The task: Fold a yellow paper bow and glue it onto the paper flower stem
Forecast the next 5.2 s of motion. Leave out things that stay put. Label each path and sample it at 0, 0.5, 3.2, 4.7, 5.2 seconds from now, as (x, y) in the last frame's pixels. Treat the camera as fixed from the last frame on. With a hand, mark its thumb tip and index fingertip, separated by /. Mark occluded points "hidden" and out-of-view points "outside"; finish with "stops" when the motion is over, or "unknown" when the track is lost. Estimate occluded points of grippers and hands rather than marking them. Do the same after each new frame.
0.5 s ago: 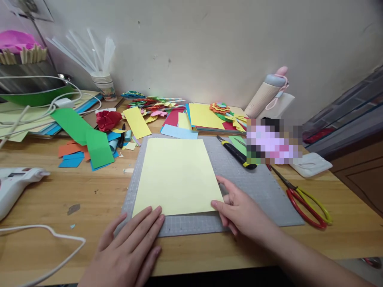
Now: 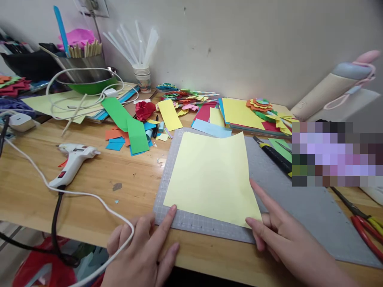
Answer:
pale yellow paper sheet: (211, 176) (210, 186) (206, 186) (203, 183) (203, 183)
left hand: (167, 239)/(174, 208) (168, 242)/(173, 211) (157, 238)/(165, 217) (158, 234)/(167, 215) (158, 234)/(167, 215)
right hand: (246, 215)/(253, 185) (249, 196)/(255, 174) (241, 196)/(244, 180) unknown

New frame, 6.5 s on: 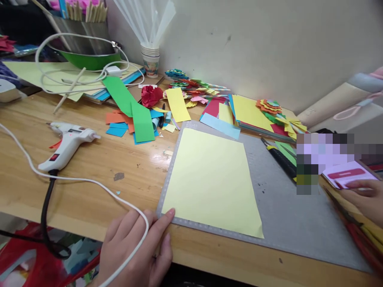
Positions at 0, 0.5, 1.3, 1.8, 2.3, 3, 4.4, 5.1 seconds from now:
red and black pencil: (311, 173) (280, 155) (168, 160) (178, 172) (181, 181) (180, 170) (175, 177) (187, 158)
left hand: (161, 230)/(172, 209) (163, 230)/(171, 212) (184, 238)/(172, 221) (184, 236)/(173, 221) (180, 232)/(174, 219) (178, 228)/(173, 220) (180, 231)/(175, 219) (180, 233)/(182, 211)

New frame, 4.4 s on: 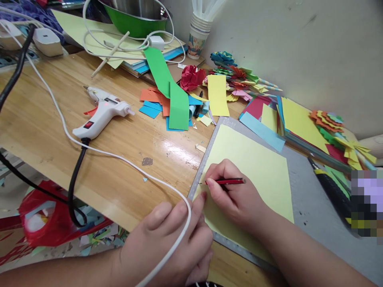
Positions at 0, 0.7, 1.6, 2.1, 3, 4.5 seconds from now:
pale yellow paper sheet: (253, 177) (253, 177) (253, 177) (253, 177) (253, 177) (246, 190)
red and black pencil: (224, 182) (240, 160) (251, 245) (248, 246) (248, 243) (315, 183)
left hand: (208, 242)/(201, 225) (207, 243)/(212, 219) (199, 228)/(213, 213) (201, 228)/(213, 212) (200, 228)/(213, 212) (215, 200)/(189, 177)
right hand: (207, 180)/(212, 184) (230, 160)/(227, 161) (233, 241)/(234, 246) (229, 237)/(232, 248) (227, 238)/(231, 247) (299, 218)/(277, 202)

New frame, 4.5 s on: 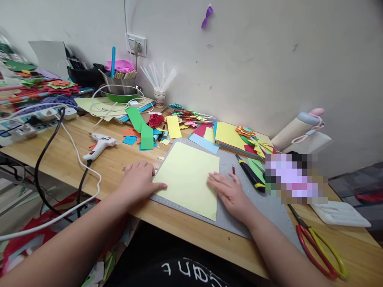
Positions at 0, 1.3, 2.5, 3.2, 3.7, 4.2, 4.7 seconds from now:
pale yellow paper sheet: (189, 179) (207, 183) (207, 186) (210, 186) stops
left hand: (167, 185)/(154, 177) (177, 202)/(187, 204) (179, 187)/(167, 197) (173, 173)/(173, 175) (179, 174)/(187, 173) (175, 170)/(187, 172) (176, 170)/(187, 171)
right hand: (219, 188)/(208, 182) (240, 222)/(236, 211) (238, 203)/(239, 212) (179, 224)/(178, 195) (182, 217)/(176, 193) (183, 220)/(175, 195) (184, 221)/(176, 196)

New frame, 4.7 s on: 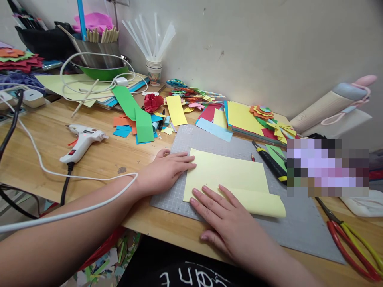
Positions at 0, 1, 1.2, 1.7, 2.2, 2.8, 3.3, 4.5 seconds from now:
left hand: (186, 168)/(199, 168) (192, 178)/(198, 168) (190, 169)/(198, 168) (191, 174)/(198, 168) (192, 181)/(198, 168) stops
right hand: (202, 231)/(189, 201) (201, 230)/(189, 200) (201, 230)/(190, 201) (201, 230)/(189, 201) (194, 231)/(186, 204) (195, 225)/(190, 205) (244, 230)/(230, 211) (238, 235)/(229, 233)

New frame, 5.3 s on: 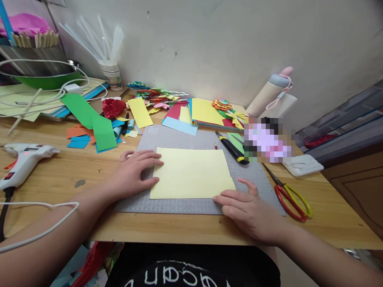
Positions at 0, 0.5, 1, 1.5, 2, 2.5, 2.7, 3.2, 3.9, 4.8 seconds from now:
pale yellow paper sheet: (192, 173) (192, 172) (193, 171) (195, 172) (195, 173) (195, 172) (195, 173) (193, 172) (193, 172) (205, 178)
left hand: (158, 178)/(163, 165) (158, 178)/(163, 164) (203, 218)/(207, 202) (182, 206)/(191, 202) (177, 216)/(185, 206) (178, 209)/(186, 203) (166, 207)/(177, 203) (141, 212)/(153, 204) (173, 196)/(170, 178) (184, 195)/(180, 197)
right hand: (230, 210)/(225, 217) (263, 210)/(253, 214) (227, 207)/(218, 197) (228, 207)/(220, 198) (228, 206)/(220, 198) (228, 206)/(220, 198) (228, 207)/(220, 198) (228, 207)/(220, 198) (228, 206)/(223, 192) (250, 175)/(255, 159)

